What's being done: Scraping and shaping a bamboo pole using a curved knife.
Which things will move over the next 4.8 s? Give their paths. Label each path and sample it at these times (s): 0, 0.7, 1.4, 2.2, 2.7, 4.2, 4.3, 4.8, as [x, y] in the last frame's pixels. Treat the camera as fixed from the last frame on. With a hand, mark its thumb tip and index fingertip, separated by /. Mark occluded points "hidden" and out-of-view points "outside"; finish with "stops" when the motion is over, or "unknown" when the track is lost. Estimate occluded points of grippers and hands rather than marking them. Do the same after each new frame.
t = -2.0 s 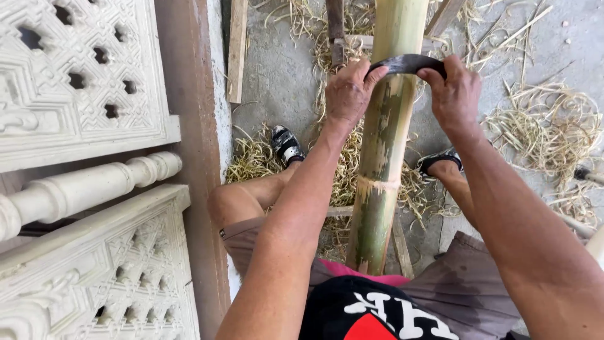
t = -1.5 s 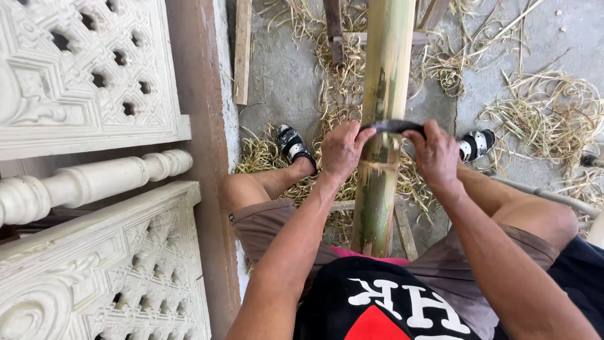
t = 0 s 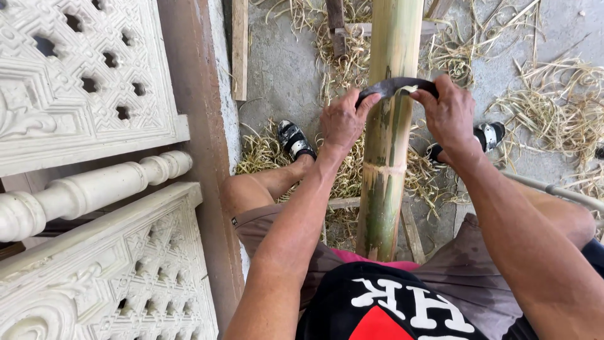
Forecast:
curved knife: [393, 85] [375, 201] [395, 14] [392, 145] [380, 193] [394, 148] [394, 151] [379, 167]
left hand: [376, 96]/[360, 107] [366, 200]/[350, 202] [380, 27]/[362, 37] [381, 156]/[361, 162] [375, 199]/[352, 203] [382, 157]/[358, 162] [381, 162]/[358, 168] [376, 178]/[352, 185]
right hand: [413, 92]/[431, 97] [402, 210]/[415, 217] [412, 25]/[428, 24] [415, 149]/[434, 155] [403, 211]/[409, 213] [415, 153]/[434, 158] [415, 159]/[432, 164] [407, 183]/[420, 191]

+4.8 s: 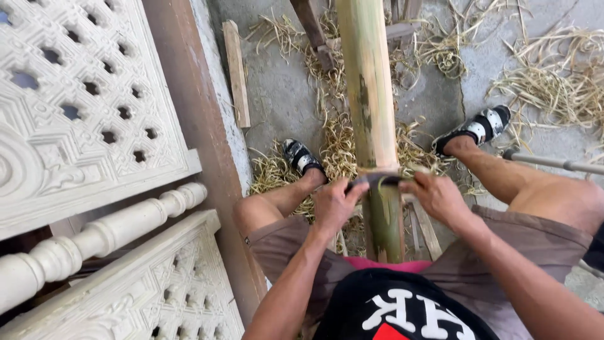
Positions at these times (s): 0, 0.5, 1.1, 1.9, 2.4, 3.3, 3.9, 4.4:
curved knife: [372, 178] [355, 14] [374, 124] [377, 190] [356, 17] [379, 161] [377, 172] [377, 217]
left hand: [369, 190]/[348, 199] [341, 32]/[327, 48] [362, 135]/[344, 146] [371, 206]/[350, 215] [343, 33]/[327, 50] [369, 170]/[348, 181] [368, 182]/[350, 187] [374, 229]/[352, 232]
right hand: [402, 190]/[417, 196] [377, 22]/[388, 21] [395, 125]/[413, 129] [402, 204]/[412, 207] [378, 26]/[389, 26] [399, 164]/[413, 169] [398, 176]/[412, 176] [401, 227]/[410, 230]

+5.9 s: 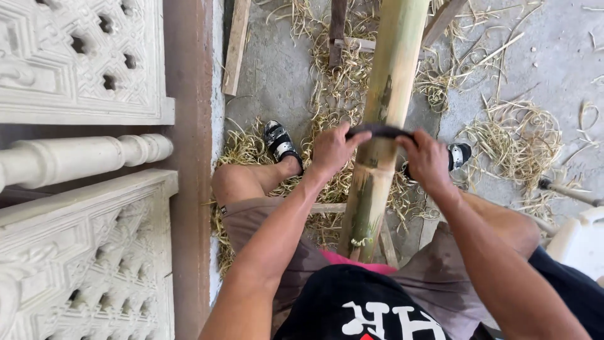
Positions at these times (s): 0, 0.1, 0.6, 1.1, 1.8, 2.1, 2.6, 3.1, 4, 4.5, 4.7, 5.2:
curved knife: [375, 130] [380, 97] [385, 92] [373, 176] [381, 88] [384, 79] [363, 174] [378, 74] [372, 152] [357, 229] [374, 174] [365, 228]
left hand: [367, 137]/[349, 143] [372, 104]/[355, 111] [375, 97]/[358, 102] [366, 180]/[349, 180] [372, 97]/[357, 103] [375, 84]/[359, 89] [356, 181]/[340, 181] [370, 83]/[355, 92] [360, 159]/[347, 159] [354, 233]/[341, 224] [369, 187]/[350, 183] [360, 232]/[340, 225]
right hand: [400, 138]/[412, 151] [405, 106]/[419, 117] [408, 98]/[422, 110] [398, 185]/[410, 198] [406, 96]/[418, 109] [407, 83]/[425, 95] [390, 183]/[405, 196] [401, 81]/[418, 96] [397, 160]/[412, 174] [383, 240]/[398, 250] [399, 187]/[413, 198] [388, 239]/[402, 247]

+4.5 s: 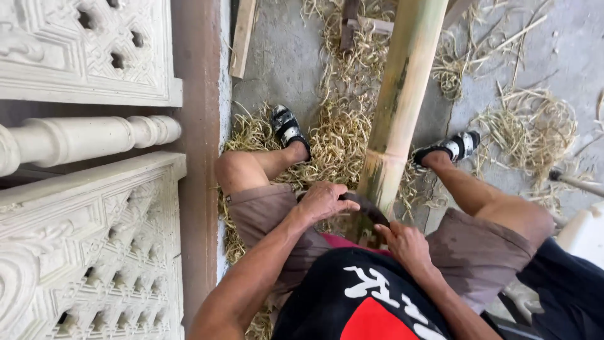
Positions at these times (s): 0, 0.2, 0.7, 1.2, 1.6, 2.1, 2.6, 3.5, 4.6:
curved knife: [362, 203] [381, 148] [370, 203] [376, 181] [379, 162] [369, 203] [367, 201] [380, 188] [318, 173]
bamboo pole: [399, 104] [399, 104] [399, 104] [399, 104] [399, 104] [399, 104] [399, 104] [399, 104] [389, 70]
left hand: [361, 205]/[347, 198] [377, 159]/[358, 158] [367, 204]/[346, 199] [372, 190]/[352, 189] [373, 172]/[352, 171] [366, 207]/[344, 201] [362, 201]/[343, 199] [379, 202]/[356, 199] [317, 172]/[322, 176]
right hand: [387, 215]/[401, 225] [406, 160]/[417, 172] [392, 214]/[405, 222] [402, 193]/[414, 203] [401, 173]/[411, 182] [388, 215]/[395, 219] [392, 212]/[403, 220] [401, 207]/[403, 206] [347, 142]/[389, 137]

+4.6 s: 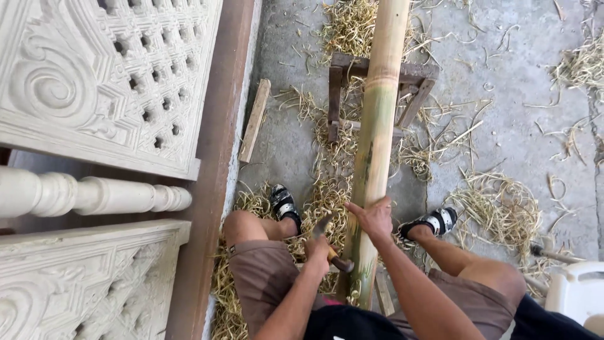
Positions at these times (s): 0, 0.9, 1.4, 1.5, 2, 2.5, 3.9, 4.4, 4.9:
curved knife: [323, 234] [306, 205] [317, 183] [329, 179] [376, 167] [389, 115] [375, 257] [389, 120] [387, 159]
bamboo pole: [376, 146] [380, 167] [386, 167] [393, 165] [387, 164] stops
left hand: [322, 233]/[327, 237] [310, 216]/[318, 223] [313, 199]/[319, 212] [324, 189]/[327, 197] [364, 173]/[349, 182] [381, 121]/[365, 128] [375, 251]/[355, 251] [382, 127]/[365, 135] [381, 164]/[362, 169]
right hand: [346, 204]/[383, 200] [366, 205]/[387, 203] [371, 202]/[391, 197] [376, 201]/[394, 198] [427, 158]/[427, 158] [402, 122]/[408, 121] [392, 268]/[405, 275] [404, 126]/[408, 132] [404, 160]/[412, 171]

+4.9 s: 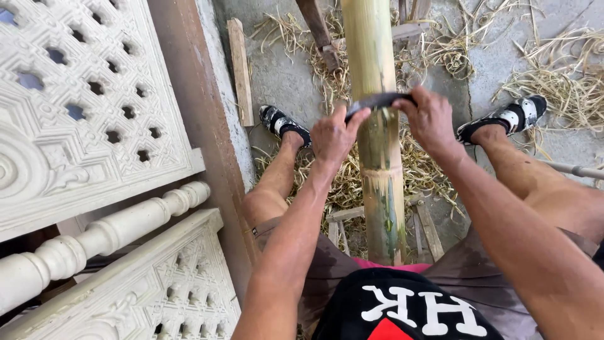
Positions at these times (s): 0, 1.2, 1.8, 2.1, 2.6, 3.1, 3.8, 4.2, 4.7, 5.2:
curved knife: [376, 100] [367, 25] [381, 135] [378, 176] [369, 7] [376, 83] [378, 185] [367, 22] [379, 85] [386, 192]
left hand: [367, 111]/[348, 122] [359, 40]/[337, 51] [373, 149]/[351, 159] [372, 184]/[356, 192] [360, 24]/[341, 44] [367, 95]/[347, 106] [375, 194]/[354, 201] [358, 39]/[339, 55] [369, 96]/[347, 106] [380, 199]/[360, 205]
right hand: [397, 96]/[412, 104] [389, 30]/[399, 33] [402, 138]/[418, 142] [402, 174]/[414, 178] [390, 13]/[402, 22] [396, 85]/[412, 92] [402, 193]/[409, 195] [386, 28]/[398, 35] [399, 88]/[412, 96] [409, 194]/[421, 201]

